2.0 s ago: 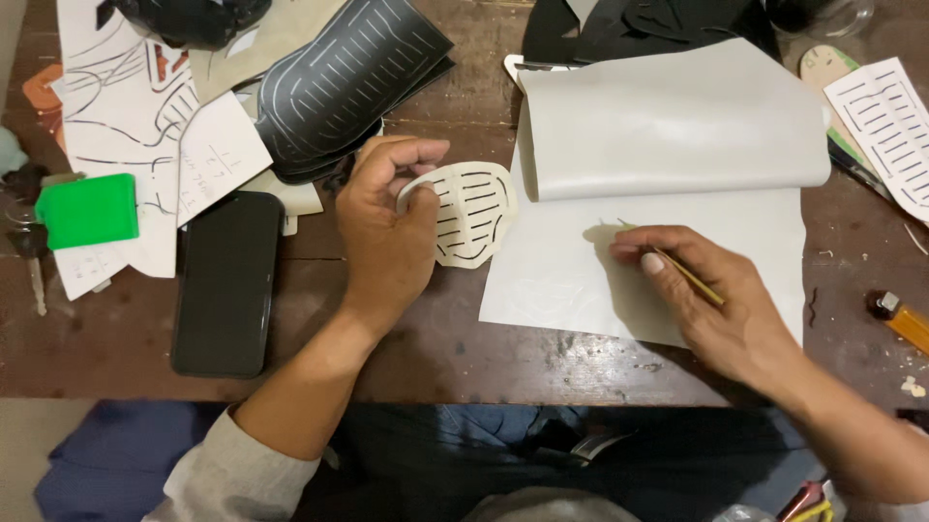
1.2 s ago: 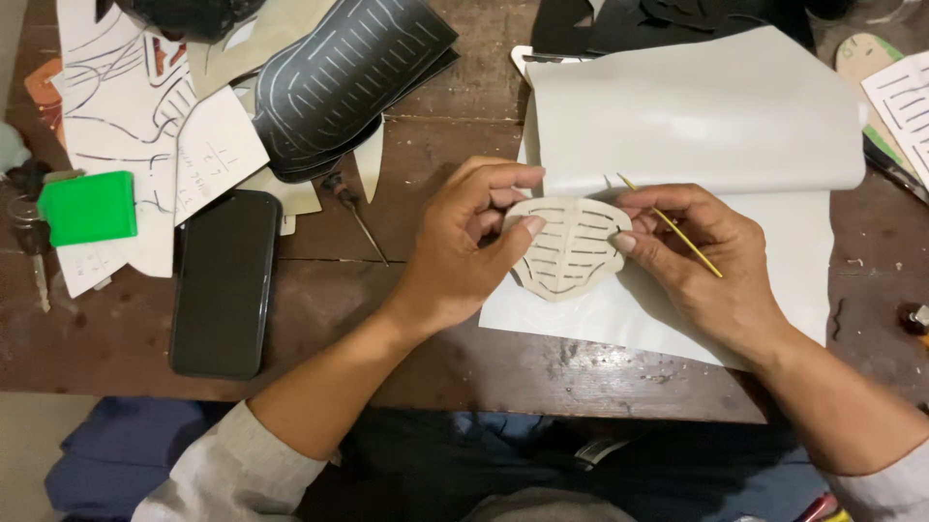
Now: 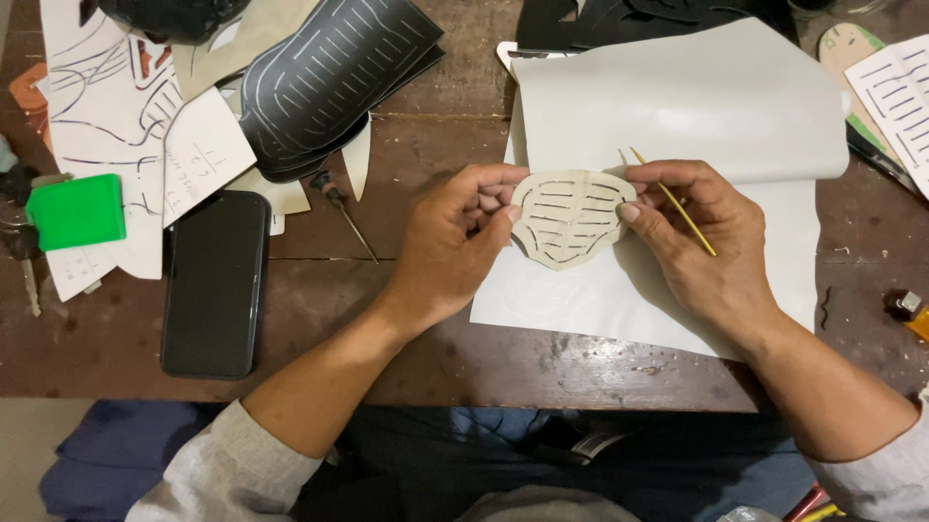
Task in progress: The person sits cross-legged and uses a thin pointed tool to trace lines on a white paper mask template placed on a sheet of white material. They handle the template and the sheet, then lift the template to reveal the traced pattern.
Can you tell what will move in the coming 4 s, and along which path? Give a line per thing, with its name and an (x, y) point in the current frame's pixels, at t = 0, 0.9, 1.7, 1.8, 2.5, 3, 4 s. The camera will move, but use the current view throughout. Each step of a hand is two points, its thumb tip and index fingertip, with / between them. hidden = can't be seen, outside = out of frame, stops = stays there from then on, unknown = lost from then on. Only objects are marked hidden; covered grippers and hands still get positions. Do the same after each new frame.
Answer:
white slotted paper mask template: (572, 218) (526, 188) (562, 223) (561, 224) (560, 226) (536, 191) (477, 145)
thin yellow pointed tracing tool: (675, 203) (647, 209) (661, 211) (660, 212) (657, 212) (667, 206) (660, 210)
left hand: (513, 216)/(528, 187) (470, 194)/(481, 154) (517, 218)/(525, 187) (514, 218)/(522, 185) (514, 219)/(522, 186) (489, 195)/(496, 161) (455, 186)/(471, 144)
right hand: (624, 218)/(632, 185) (617, 227)/(616, 189) (616, 227)/(616, 197) (612, 227)/(615, 194) (615, 226)/(614, 198) (629, 213)/(624, 189) (626, 217)/(617, 194)

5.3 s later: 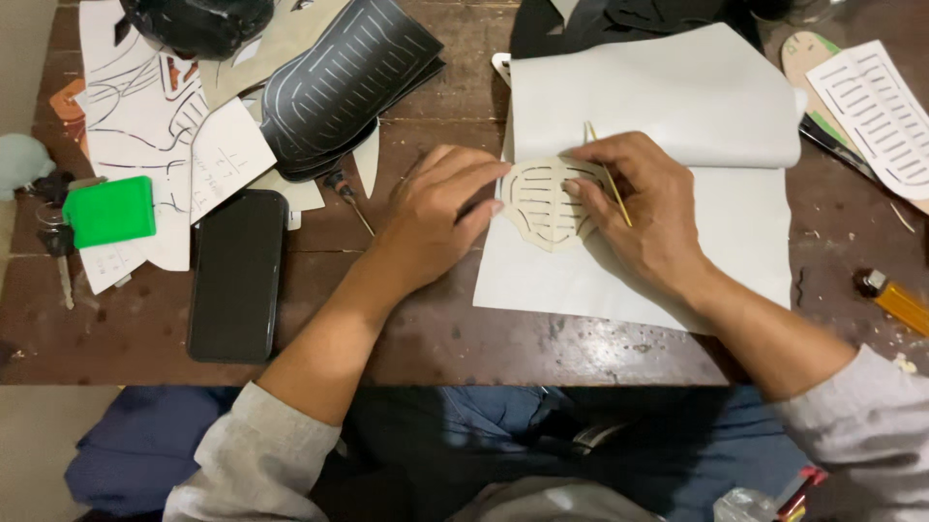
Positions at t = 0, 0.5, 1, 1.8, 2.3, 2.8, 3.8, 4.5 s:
white slotted paper mask template: (552, 202) (557, 179) (544, 201) (556, 196) (547, 196) stops
thin yellow pointed tracing tool: (610, 177) (622, 157) (603, 175) (624, 155) (611, 175) (616, 176) stops
left hand: (503, 212)/(512, 180) (503, 221)/(519, 170) (504, 213)/(525, 176) (518, 212)/(548, 172) (518, 233)/(530, 200) (488, 201)/(525, 197) (517, 224)/(529, 196) (522, 238)/(528, 198)
right hand: (570, 187)/(574, 161) (583, 174)/(586, 147) (562, 189)/(568, 165) (576, 196)/(583, 151) (572, 220)/(574, 166) (578, 224)/(573, 173) stops

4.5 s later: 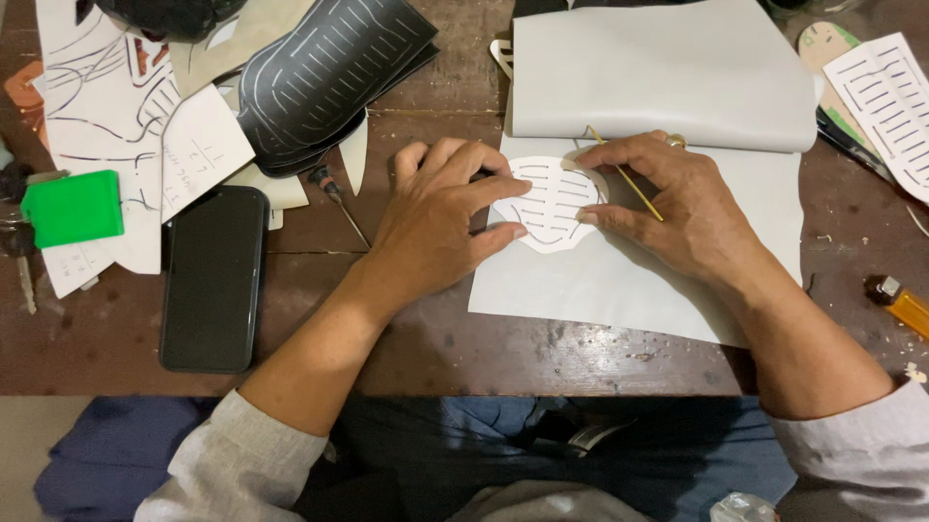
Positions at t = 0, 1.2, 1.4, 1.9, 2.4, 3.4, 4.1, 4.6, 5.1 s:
thin yellow pointed tracing tool: (627, 175) (687, 160) (616, 174) (571, 169) (573, 178) (634, 183) (626, 196) (604, 188) (583, 181)
left hand: (522, 242)/(528, 200) (538, 254)/(540, 162) (541, 256)/(524, 137) (542, 253)/(528, 156) (541, 253)/(534, 199) (548, 250)/(538, 191) stops
right hand: (585, 228)/(584, 170) (648, 159)/(597, 169) (581, 180)/(563, 194) (542, 184)/(542, 199) (548, 191)/(544, 192) (610, 194)/(611, 204) (595, 215)/(598, 216) (574, 206)/(567, 209) (560, 203)/(563, 201)

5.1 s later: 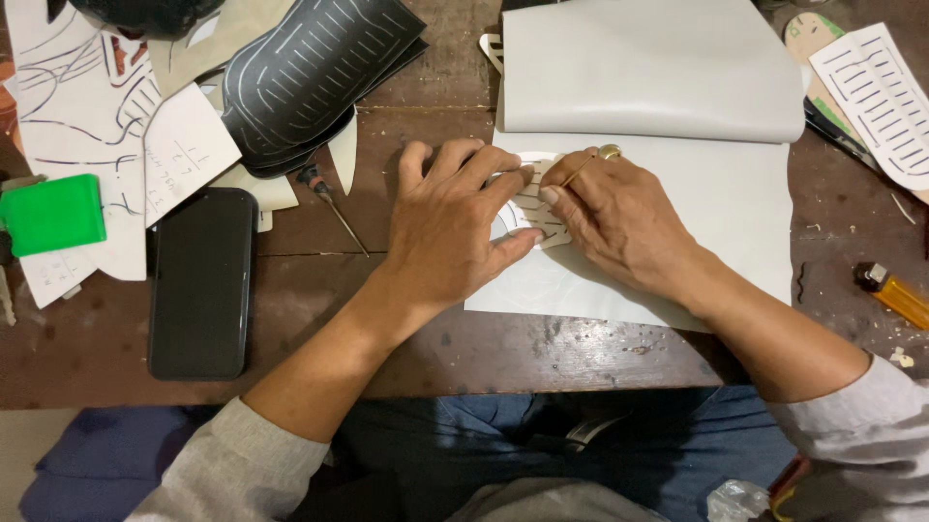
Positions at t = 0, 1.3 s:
thin yellow pointed tracing tool: (575, 174) (594, 181)
right hand: (553, 197)/(555, 195) (572, 205)/(575, 209)

